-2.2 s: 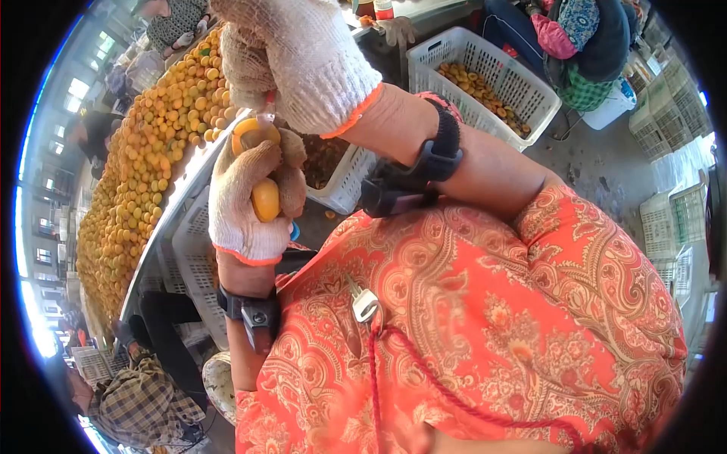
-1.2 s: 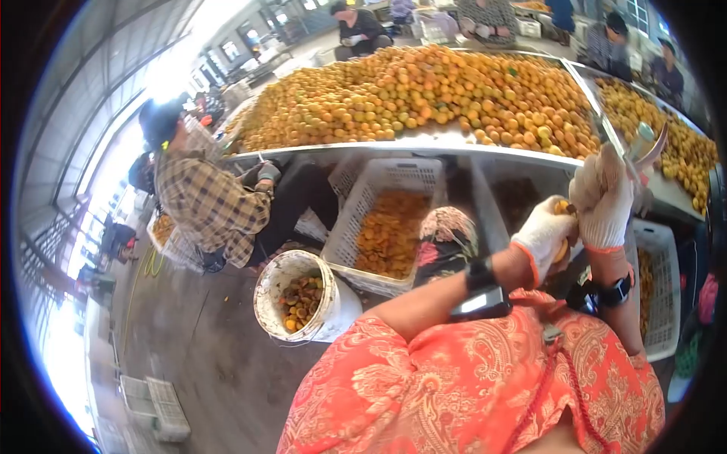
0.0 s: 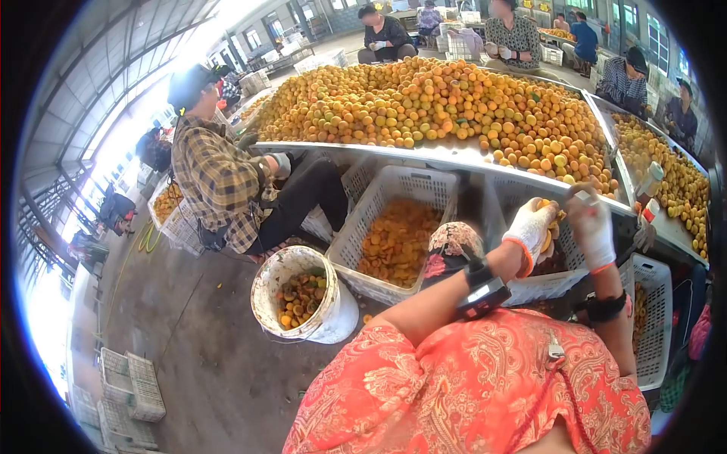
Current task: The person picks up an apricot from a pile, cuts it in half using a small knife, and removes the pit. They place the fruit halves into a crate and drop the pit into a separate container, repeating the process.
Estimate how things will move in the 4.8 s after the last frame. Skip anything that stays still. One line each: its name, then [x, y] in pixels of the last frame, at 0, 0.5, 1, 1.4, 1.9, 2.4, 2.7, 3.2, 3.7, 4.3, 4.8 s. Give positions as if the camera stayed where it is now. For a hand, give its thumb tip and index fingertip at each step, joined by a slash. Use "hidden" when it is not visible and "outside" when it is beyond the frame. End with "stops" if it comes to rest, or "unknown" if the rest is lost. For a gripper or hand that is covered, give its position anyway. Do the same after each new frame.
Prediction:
small red-handled knife: [583, 200] [558, 208] [567, 218] [567, 220] [577, 233] [587, 213] [581, 213] [582, 213] [576, 218] [589, 210] [601, 217]
orange apricot: [548, 221] [525, 226] [377, 191] hidden hidden hidden hidden hidden hidden hidden hidden
orange apricot: hidden hidden hidden hidden [547, 163] [580, 182] [578, 186] [576, 183] [582, 186] [596, 186] [608, 194]
left hand: [552, 200]/[554, 208] [535, 202]/[537, 208] [383, 167]/[381, 169] [490, 140]/[490, 138] [545, 166]/[549, 155] [583, 183]/[582, 174] [580, 189]/[579, 179] [582, 188]/[579, 175] [585, 189]/[582, 170] [597, 184]/[598, 187] [611, 197]/[608, 196]
right hand: [572, 203]/[574, 201] [546, 217]/[547, 201] [556, 224]/[561, 224] [563, 228]/[562, 229] [574, 237]/[575, 241] [584, 218]/[582, 222] [577, 219]/[576, 227] [577, 220]/[576, 226] [573, 225]/[575, 230] [586, 218]/[585, 224] [596, 228]/[598, 227]

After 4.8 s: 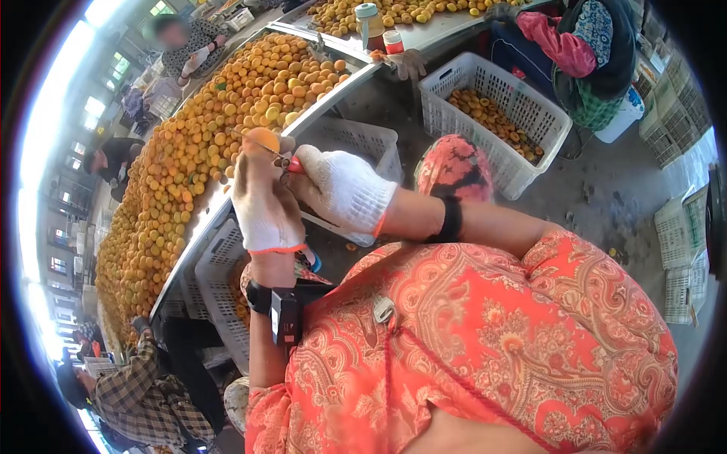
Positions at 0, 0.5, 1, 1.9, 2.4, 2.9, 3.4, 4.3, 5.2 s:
small red-handled knife: [286, 162] [288, 165] [293, 135] [255, 150] [238, 165] [233, 170] [232, 186] [261, 161] [267, 207]
orange apricot: [261, 143] [260, 148] [267, 168] hidden hidden hidden hidden [249, 210] [220, 211]
left hand: [260, 145]/[271, 136] [236, 152]/[267, 140] [253, 171]/[272, 162] [254, 197]/[270, 191] [243, 197]/[270, 186] [231, 199]/[264, 180] [230, 207]/[261, 191] [225, 222]/[244, 195] [225, 231]/[219, 189]
right hand: [289, 182]/[300, 168] [291, 185]/[293, 155] [280, 150]/[287, 154] [244, 160]/[255, 170] [230, 181]/[250, 183] [226, 183]/[250, 188] [228, 200]/[245, 199] [252, 187]/[271, 178] [266, 230]/[280, 214]

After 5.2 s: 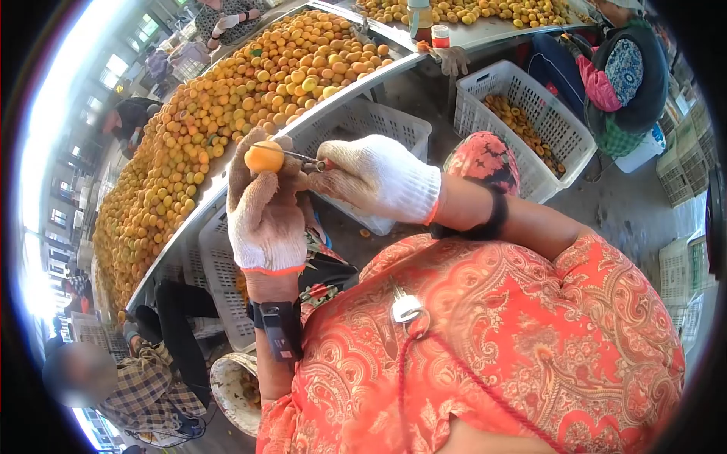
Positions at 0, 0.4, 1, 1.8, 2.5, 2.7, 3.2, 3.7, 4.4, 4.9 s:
small red-handled knife: [318, 162] [309, 166] [305, 163] [363, 53] [386, 52] [384, 63] [358, 89] [332, 98] [306, 150] [303, 188]
orange apricot: [264, 158] [259, 159] [258, 151] [295, 153] [337, 158] [333, 160] [348, 180] [338, 182] [305, 203] [287, 198]
left hand: [267, 179]/[265, 135] [261, 173]/[255, 135] [259, 162]/[254, 133] [297, 165]/[299, 137] [340, 166]/[338, 145] [336, 160]/[341, 151] [331, 165]/[340, 161] [328, 172]/[338, 167] [287, 196]/[291, 166] [287, 189]/[306, 185]
right hand: [314, 186]/[330, 173] [304, 188]/[321, 177] [300, 181]/[319, 175] [318, 74]/[332, 96] [317, 60]/[335, 88] [321, 72]/[335, 100] [318, 109]/[322, 127] [310, 71]/[337, 111] [296, 172]/[289, 156] [296, 218]/[284, 194]

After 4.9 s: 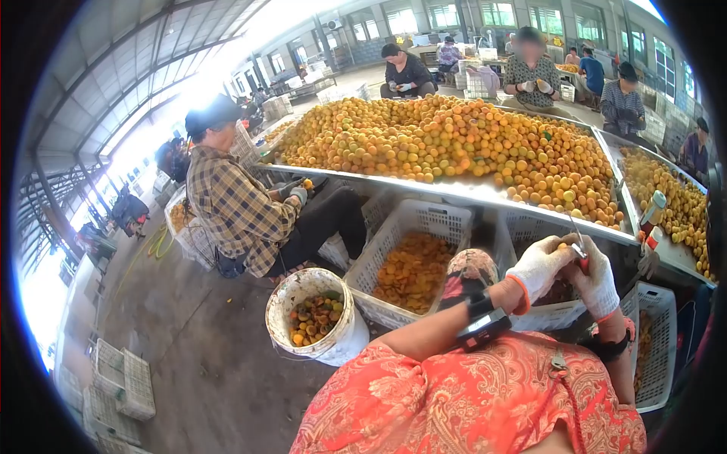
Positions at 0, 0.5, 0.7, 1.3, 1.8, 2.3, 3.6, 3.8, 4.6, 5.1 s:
small red-handled knife: [580, 252] [582, 251] [583, 247] [591, 226] [597, 216] [593, 218] [561, 230] [557, 239] [595, 232] [596, 239]
left hand: [573, 245]/[574, 253] [577, 251]/[582, 252] [576, 244]/[583, 242] [577, 246]/[570, 251] [580, 233]/[579, 245] [569, 232]/[583, 244] [546, 229]/[571, 238] [544, 226]/[560, 259] [553, 232]/[555, 260] [577, 256]/[576, 258]
right hand: [566, 261]/[568, 246] [574, 265]/[574, 245] [577, 259]/[576, 241] [583, 223]/[578, 233] [585, 216]/[582, 224] [581, 217]/[580, 231] [556, 228]/[563, 240] [552, 238]/[561, 245] [577, 233]/[571, 236] [581, 239]/[577, 241]

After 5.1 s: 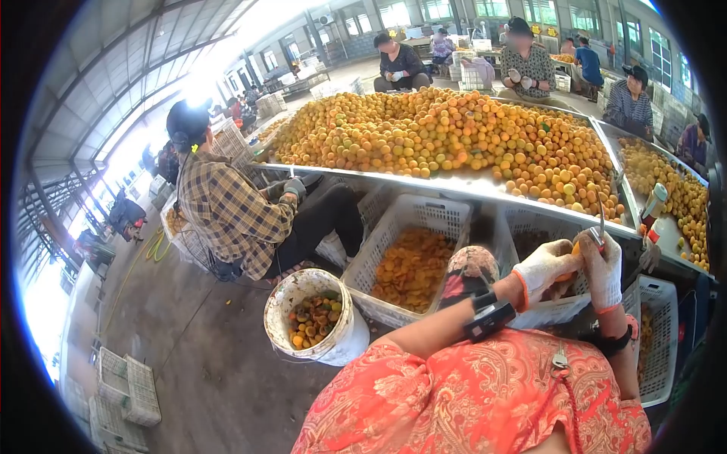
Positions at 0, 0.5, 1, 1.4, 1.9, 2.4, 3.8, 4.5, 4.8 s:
small red-handled knife: [600, 238] [596, 239] [613, 239] [617, 247] [624, 243] [614, 249] [628, 246] [631, 244] [616, 233]
orange apricot: [571, 259] [572, 259] [563, 259] [561, 262] [559, 261] [560, 259] [565, 263] [577, 280] [532, 263]
left hand: [581, 257]/[580, 258] [583, 269]/[582, 259] [575, 258]/[576, 247] [573, 262]/[572, 251] [569, 268]/[570, 249] [569, 271]/[571, 249] [569, 270]/[577, 251] [582, 276]/[589, 264] [584, 249]/[585, 243]
right hand: [584, 239]/[581, 241] [581, 240]/[581, 244] [597, 233]/[591, 241] [612, 227]/[603, 241] [631, 220]/[612, 233] [614, 223]/[604, 237] [614, 226]/[604, 244] [635, 215]/[624, 252] [632, 208]/[622, 230]

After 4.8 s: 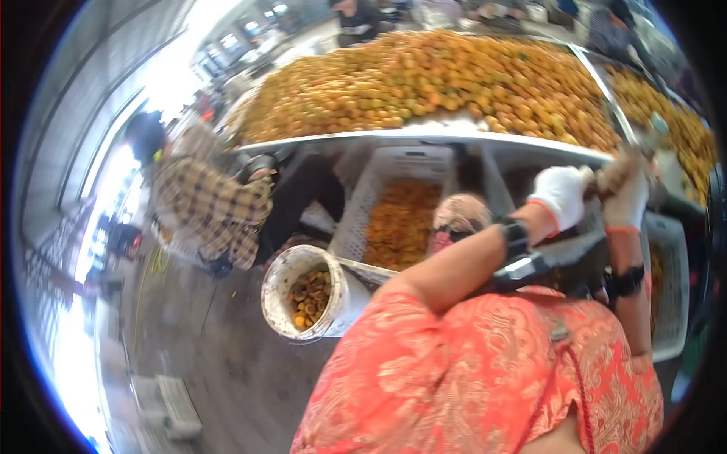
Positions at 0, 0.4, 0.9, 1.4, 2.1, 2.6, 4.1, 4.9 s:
small red-handled knife: [619, 176] [574, 182] [590, 192] [581, 190] [583, 208] [600, 178] [570, 164] [555, 172]
orange apricot: [519, 220] [461, 202] [410, 189] hidden hidden hidden hidden hidden
yellow-green apricot: hidden hidden [558, 120] [558, 120] [559, 120] [576, 135] [548, 135] [531, 148]
left hand: [582, 194]/[583, 186] [558, 161]/[559, 190] [418, 169]/[418, 170] [439, 102]/[438, 100] [559, 122]/[563, 111] [583, 141]/[580, 129] [560, 162]/[542, 120] [544, 168]/[531, 129]
right hand: [636, 146]/[627, 173] [561, 191]/[559, 183] [574, 193]/[572, 196] [577, 199]/[572, 202] [581, 212]/[581, 217] [597, 184]/[596, 190] [563, 178]/[554, 183] [548, 190]/[542, 200]

